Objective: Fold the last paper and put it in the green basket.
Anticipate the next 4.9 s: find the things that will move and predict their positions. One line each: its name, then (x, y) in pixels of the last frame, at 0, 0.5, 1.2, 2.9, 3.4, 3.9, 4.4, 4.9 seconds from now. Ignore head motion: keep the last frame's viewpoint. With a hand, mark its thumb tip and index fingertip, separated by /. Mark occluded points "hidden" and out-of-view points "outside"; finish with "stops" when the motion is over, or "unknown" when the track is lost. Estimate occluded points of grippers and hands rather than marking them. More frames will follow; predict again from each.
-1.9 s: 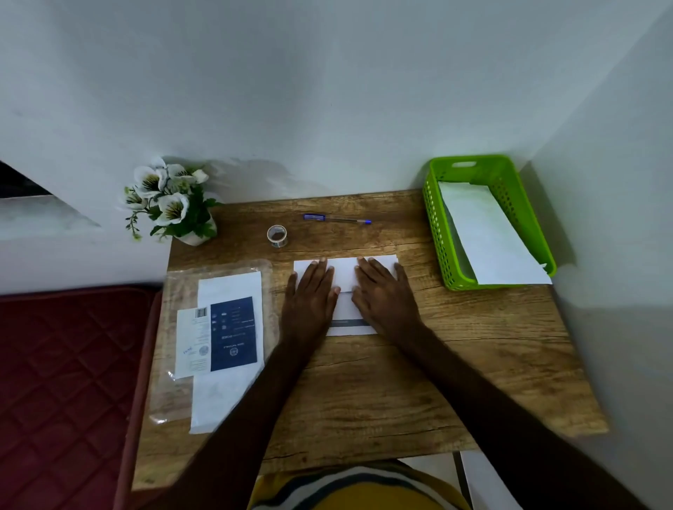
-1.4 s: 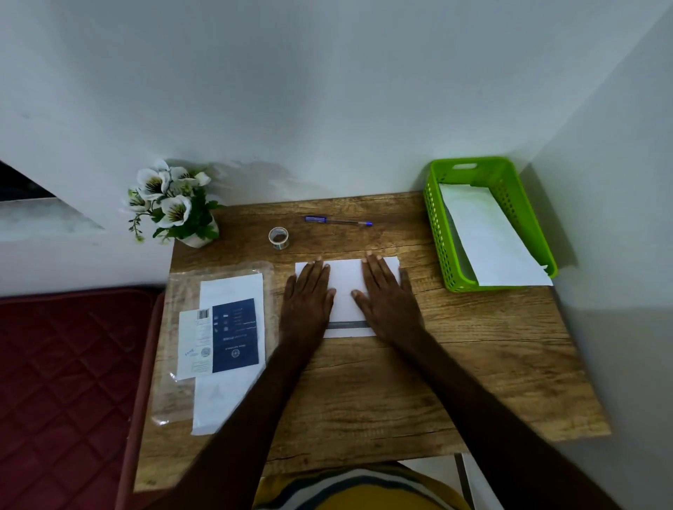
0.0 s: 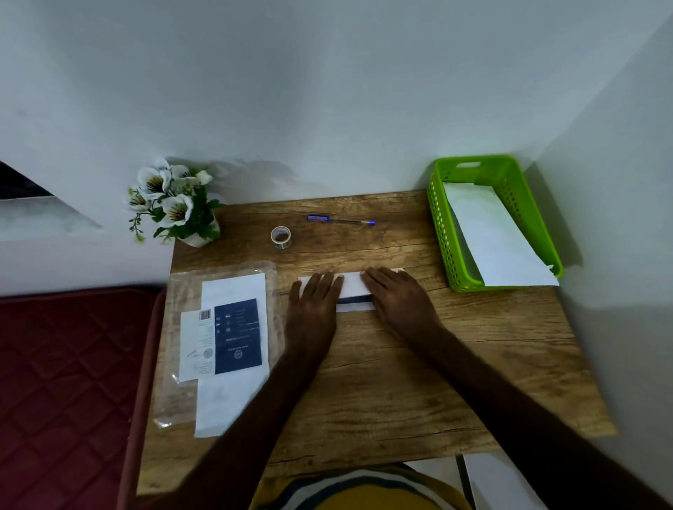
long white envelope: (229, 386) (229, 386) (229, 386) (205, 411) (219, 350) (215, 345) (253, 314) (252, 315)
left hand: (331, 301)/(337, 272) (341, 306)/(334, 279) (338, 303)/(325, 274) (190, 321)/(188, 297) unknown
right hand: (378, 296)/(370, 274) (350, 307)/(351, 277) (379, 299)/(392, 267) (242, 397)/(237, 396) (252, 298)/(248, 304) (243, 360)/(234, 348) (351, 306)/(344, 296) (385, 290)/(419, 287)

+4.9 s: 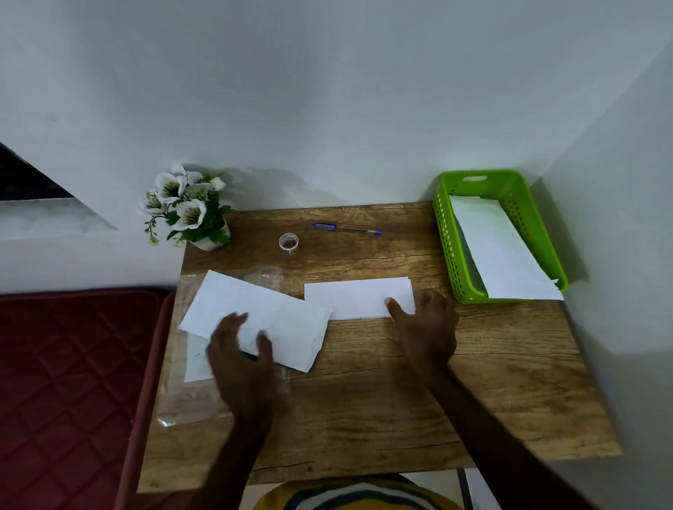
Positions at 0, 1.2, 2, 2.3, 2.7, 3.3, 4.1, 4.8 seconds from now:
folded white paper sheet: (360, 298) (357, 297) (374, 332) (374, 331) (373, 330) (358, 326) (350, 331) (351, 329)
long white envelope: (258, 319) (256, 314) (254, 314) (254, 314) (253, 314) (252, 316) (258, 321) (272, 318)
left hand: (263, 332)/(239, 315) (317, 334)/(289, 314) (306, 341)/(294, 332) (309, 349)/(296, 332) (312, 361)/(299, 346) (307, 356)/(297, 345) (319, 353)/(310, 347) (328, 359)/(320, 345)
right hand: (389, 300)/(423, 298) (394, 290)/(401, 282) (424, 320)/(419, 315) (423, 319)/(422, 313) (422, 320)/(421, 311) (410, 326)/(403, 319) (376, 331)/(371, 327) (364, 324)/(360, 329)

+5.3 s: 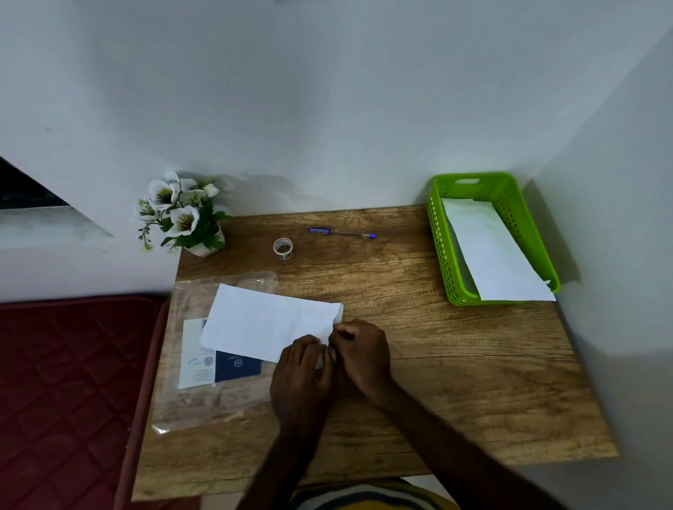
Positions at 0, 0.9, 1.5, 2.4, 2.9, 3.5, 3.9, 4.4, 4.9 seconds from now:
long white envelope: (272, 326) (269, 328) (270, 328) (267, 329) (265, 332) (266, 321) (314, 326) (353, 347) (352, 348)
left hand: (332, 355)/(324, 350) (325, 354)/(322, 347) (332, 370)/(332, 353) (330, 327)/(324, 309) (337, 307)/(332, 306) (332, 283)/(330, 284) (314, 240)/(317, 246) (318, 279)/(315, 284) (288, 264)/(273, 257)
right hand: (333, 333)/(330, 329) (341, 343)/(332, 325) (336, 326)/(346, 323) (335, 347)/(349, 345) (336, 346)/(349, 343) (335, 337)/(333, 347) (378, 278)/(375, 283) (374, 278)/(376, 283) (372, 282)/(370, 276)

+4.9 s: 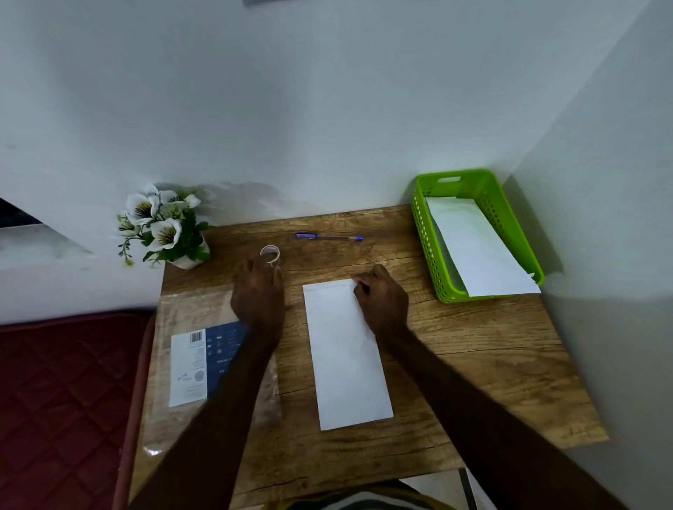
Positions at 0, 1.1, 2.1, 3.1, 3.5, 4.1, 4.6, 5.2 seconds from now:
small tape-like roll: (270, 256) (309, 284) (313, 294) (281, 266) (274, 253) stops
small teal stamp: hidden hidden (321, 298) (346, 293) (359, 294) (343, 287) (344, 301) (358, 295)
left hand: (275, 272)/(260, 266) (296, 290)/(309, 287) (311, 312)/(314, 296) (277, 270)/(274, 264) (273, 262)/(263, 262) (338, 293)/(337, 289) (332, 295)/(330, 294) (336, 273)/(332, 268)
right hand: (361, 284)/(358, 279) (313, 294)/(316, 271) (326, 292)/(328, 289) (353, 286)/(354, 284) (367, 291)/(368, 289) (366, 294)/(348, 289) (359, 294)/(361, 297) (364, 297)/(364, 302)

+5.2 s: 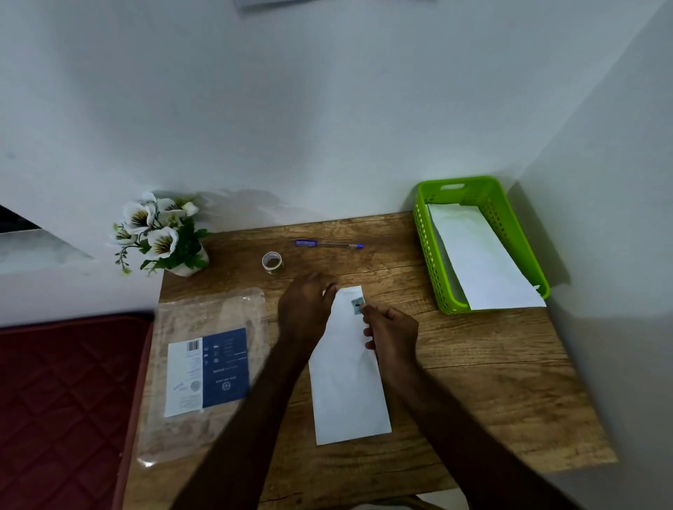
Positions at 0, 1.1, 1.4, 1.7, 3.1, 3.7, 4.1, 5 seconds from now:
left hand: (334, 283)/(330, 277) (348, 290)/(343, 290) (347, 289)/(343, 290) (346, 288)/(343, 291) (344, 288)/(341, 288) (343, 291)/(341, 291) (328, 292)/(314, 284) (322, 294)/(297, 288)
right hand: (363, 307)/(363, 313) (356, 288)/(364, 301) (352, 289)/(364, 301) (351, 289)/(383, 293) (356, 286)/(375, 295) (350, 294)/(373, 295) (355, 309)/(371, 301) (357, 307)/(370, 309)

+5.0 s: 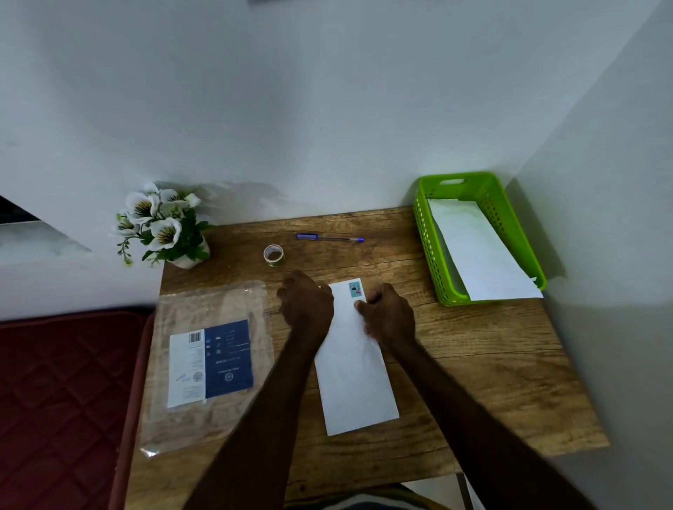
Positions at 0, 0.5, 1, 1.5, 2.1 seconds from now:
long white envelope: (351, 356) (343, 348) (342, 330) (349, 322) (480, 202)
small teal stamp: (355, 288) (356, 280) (352, 260) (361, 252) hidden
left hand: (324, 286)/(299, 281) (317, 273)/(316, 274) (303, 259)/(307, 261) (297, 257)/(310, 261) (304, 282)/(316, 286)
right hand: (359, 300)/(371, 301) (357, 296)/(368, 305) (361, 339)/(357, 330) (372, 331)/(366, 324) (510, 237)/(497, 226)

